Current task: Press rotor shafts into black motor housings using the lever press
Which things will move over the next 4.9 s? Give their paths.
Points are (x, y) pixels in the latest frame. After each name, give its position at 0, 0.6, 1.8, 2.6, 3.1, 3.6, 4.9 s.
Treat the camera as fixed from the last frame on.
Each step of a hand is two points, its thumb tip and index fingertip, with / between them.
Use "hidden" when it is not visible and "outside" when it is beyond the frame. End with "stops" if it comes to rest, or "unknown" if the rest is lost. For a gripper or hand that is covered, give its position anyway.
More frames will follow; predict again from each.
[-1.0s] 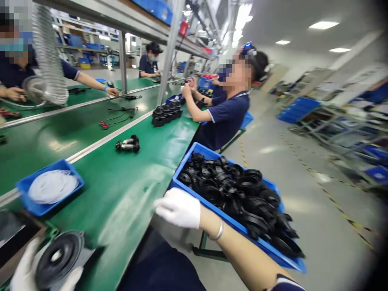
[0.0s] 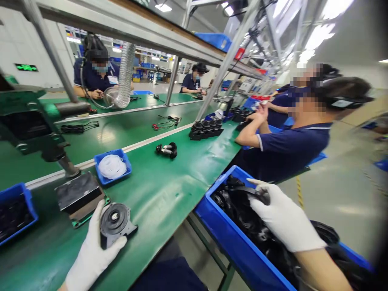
black motor housing: (116, 223) (103, 230) (92, 242) (90, 238) (71, 182) (74, 181) (87, 253)
black pump cover with spout: (250, 202) (149, 208) (101, 219) (92, 222) (68, 171) (72, 169) (88, 235)
press lever with red knob: (52, 55) (52, 55) (52, 55) (52, 55) (81, 39) hidden (72, 67)
left hand: (121, 231)/(102, 203) (107, 245)/(86, 207) (106, 255)/(98, 206) (94, 241)/(80, 205) (81, 186)/(65, 159) (80, 184)/(62, 160) (84, 269)/(86, 222)
right hand: (246, 196)/(247, 191) (151, 207)/(156, 194) (95, 222)/(93, 208) (99, 165)/(94, 149) unknown

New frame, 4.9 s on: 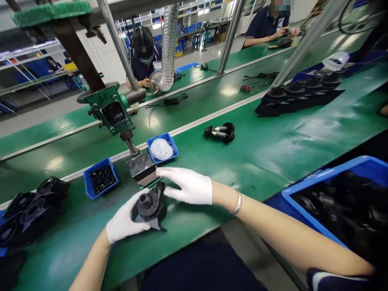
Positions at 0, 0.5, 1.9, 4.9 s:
black motor housing: (149, 213) (146, 207) (199, 197) hidden
black pump cover with spout: (149, 201) (146, 197) (197, 179) hidden
rotor shaft with black impeller: (220, 135) (220, 135) (220, 135) (204, 172)
left hand: (148, 223)/(146, 192) (147, 223)/(142, 186) (187, 189)/(184, 169) (190, 199)/(186, 180)
right hand: (166, 187)/(156, 172) (156, 203)/(149, 185) (212, 183)/(205, 171) (198, 178)/(195, 165)

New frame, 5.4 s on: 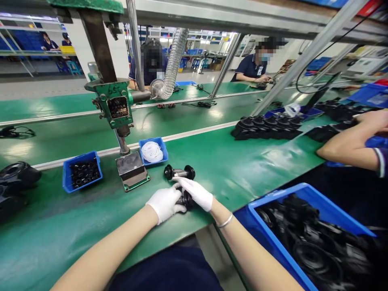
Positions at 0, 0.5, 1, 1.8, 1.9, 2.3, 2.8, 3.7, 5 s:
rotor shaft with black impeller: (183, 200) (161, 201) (137, 201) (146, 206) (147, 205) (143, 200) (141, 208) (135, 198) (126, 182)

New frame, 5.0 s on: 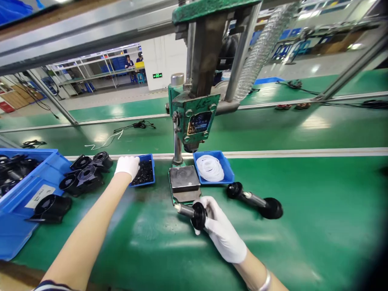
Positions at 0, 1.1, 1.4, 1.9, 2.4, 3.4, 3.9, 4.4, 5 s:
rotor shaft with black impeller: (192, 213) (201, 201) (203, 197) (222, 195) (206, 233) (194, 223) (194, 222) (195, 222) (218, 239)
small black shaft cap: hidden hidden hidden (184, 223) (181, 219) (175, 214) (176, 214) (178, 215) (197, 228)
black motor housing: (52, 209) (52, 209) (52, 209) (52, 209) (52, 209) (52, 209) (52, 209) (56, 207) (175, 251)
left hand: (142, 166)/(138, 164) (202, 226)/(205, 224) (201, 226)/(202, 220) (183, 219)/(189, 217) (179, 216)/(182, 213) (181, 232)/(170, 195) (149, 221)/(146, 185) (70, 197)/(60, 195) (172, 239)/(167, 238)
right hand: (202, 216)/(204, 209) (211, 224)/(219, 215) (209, 218)/(216, 207) (231, 209)/(240, 200) (222, 246)/(229, 242) (211, 240)/(216, 231) unknown

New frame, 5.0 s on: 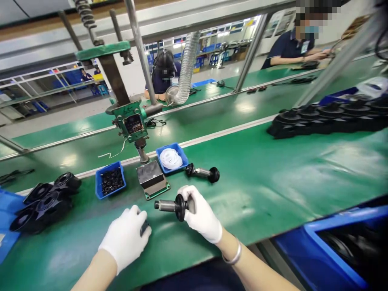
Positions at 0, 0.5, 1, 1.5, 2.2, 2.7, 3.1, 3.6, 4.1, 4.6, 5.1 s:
rotor shaft with black impeller: (172, 207) (189, 205) (172, 224) (171, 230) (170, 233) (167, 215) (166, 213) (165, 212) (162, 203) (168, 207) (168, 207)
small black shaft cap: (157, 205) (175, 200) (155, 225) hidden hidden hidden hidden hidden hidden hidden hidden
black motor housing: (139, 229) (146, 227) (139, 228) (149, 231) (151, 234) (165, 222) (168, 221) (167, 220) (169, 224) (171, 215) (171, 215)
left hand: (145, 226)/(142, 228) (147, 220)/(148, 217) (120, 219)/(129, 211) (140, 237)/(146, 220) (144, 239)/(147, 225) (155, 201)/(160, 197) (173, 239)/(153, 193) (171, 231)/(155, 193) (168, 223)/(159, 192) (161, 213)/(165, 198) (164, 215)/(166, 199)
right hand: (179, 210)/(187, 202) (200, 208)/(202, 198) (182, 227)/(192, 218) (179, 243)/(177, 228) (176, 244)/(173, 230) (171, 227)/(161, 213) (165, 230)/(158, 204) (166, 227)/(161, 198) (177, 208)/(169, 194) (177, 213)/(170, 198) (177, 212)/(171, 198)

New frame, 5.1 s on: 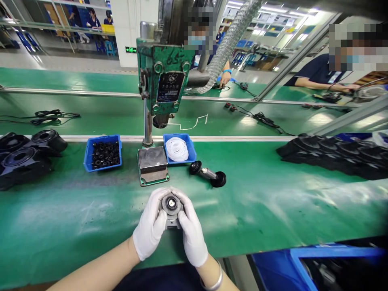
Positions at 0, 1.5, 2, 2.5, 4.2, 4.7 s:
left hand: (166, 210)/(172, 193) (174, 220)/(162, 185) stops
right hand: (181, 211)/(175, 193) (225, 202)/(204, 210) (176, 148)/(176, 147) (179, 144)/(177, 146) (200, 249)/(210, 241) unknown

